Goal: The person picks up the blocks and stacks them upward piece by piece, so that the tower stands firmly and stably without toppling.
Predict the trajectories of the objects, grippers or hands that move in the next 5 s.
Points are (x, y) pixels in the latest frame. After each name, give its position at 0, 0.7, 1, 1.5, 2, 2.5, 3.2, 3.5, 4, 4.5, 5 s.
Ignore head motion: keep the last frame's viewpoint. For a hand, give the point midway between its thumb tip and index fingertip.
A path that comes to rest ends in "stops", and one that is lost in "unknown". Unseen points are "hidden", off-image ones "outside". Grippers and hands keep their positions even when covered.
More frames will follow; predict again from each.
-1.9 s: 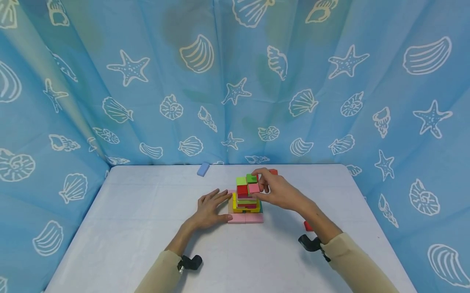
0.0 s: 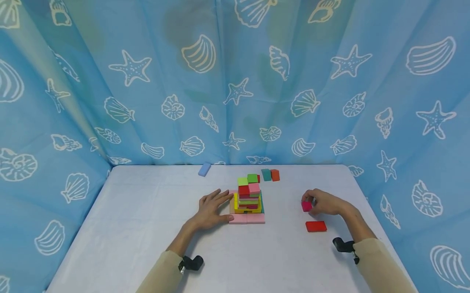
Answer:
magenta square block: (306, 206) (265, 172) (245, 176) (242, 178) stops
right hand: (306, 205) (266, 174) (248, 176) (245, 179) (244, 179) (245, 178) (273, 169) (288, 181) (280, 186) (261, 178) (262, 180)

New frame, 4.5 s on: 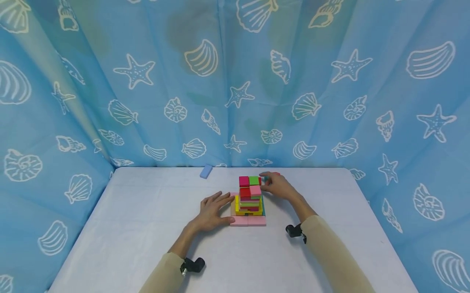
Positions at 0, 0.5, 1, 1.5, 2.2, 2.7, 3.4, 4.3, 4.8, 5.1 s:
red square block: (260, 181) (262, 182) (259, 167) (249, 178) (246, 187) stops
right hand: (262, 180) (263, 182) (264, 169) (255, 180) (252, 188) (252, 188) (251, 186) (247, 191) stops

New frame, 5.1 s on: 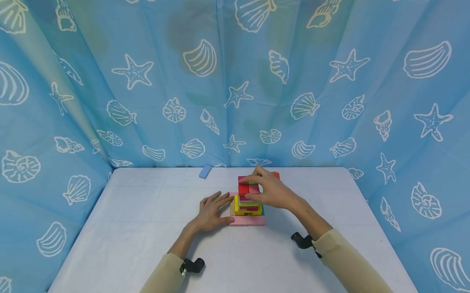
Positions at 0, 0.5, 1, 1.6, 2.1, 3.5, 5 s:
red rectangular block: (310, 229) (310, 229) (310, 229) (310, 229) (310, 229) (285, 193) (248, 179)
right hand: (247, 189) (247, 190) (246, 192) (247, 191) (281, 191) (286, 192) (250, 178)

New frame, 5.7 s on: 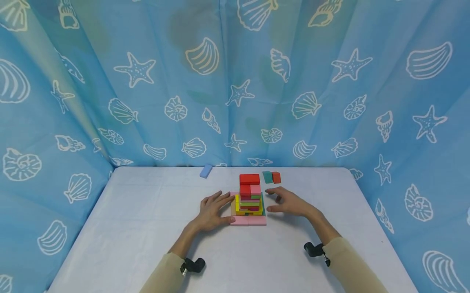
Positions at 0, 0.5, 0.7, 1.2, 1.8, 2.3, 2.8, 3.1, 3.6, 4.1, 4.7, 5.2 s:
light blue rectangular block: (206, 171) (206, 171) (206, 171) (206, 171) (207, 172) (213, 168) (242, 182) (248, 190) stops
left hand: (238, 205) (238, 204) (232, 194) (209, 174) (209, 174) (213, 170) (239, 182) (245, 189) (248, 188) (249, 188) (248, 186) (235, 195)

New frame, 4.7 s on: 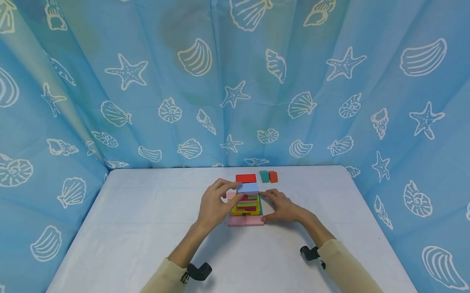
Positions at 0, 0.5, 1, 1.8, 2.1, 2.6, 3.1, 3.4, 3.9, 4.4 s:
orange triangular block: (273, 177) (273, 177) (273, 177) (273, 177) (273, 177) (274, 177) (274, 176) (271, 164) (248, 168) (245, 176)
left hand: (244, 187) (232, 196) (235, 202) stops
right hand: (262, 205) (262, 205) (262, 205) (264, 198) (275, 180) (273, 176) (277, 174) (274, 162) (254, 166) (249, 174)

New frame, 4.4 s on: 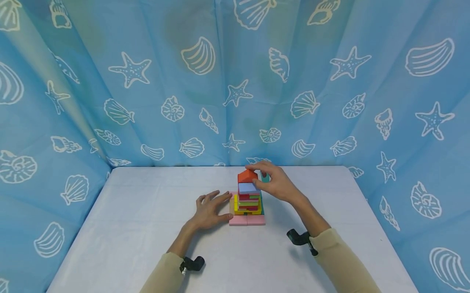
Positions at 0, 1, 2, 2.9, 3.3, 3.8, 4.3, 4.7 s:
teal triangular block: (266, 177) (266, 177) (266, 177) (268, 177) (264, 160) (253, 181) (252, 187) (249, 187)
right hand: (251, 174) (251, 174) (266, 174) (271, 175) (268, 160) (258, 179) (256, 186) (254, 186)

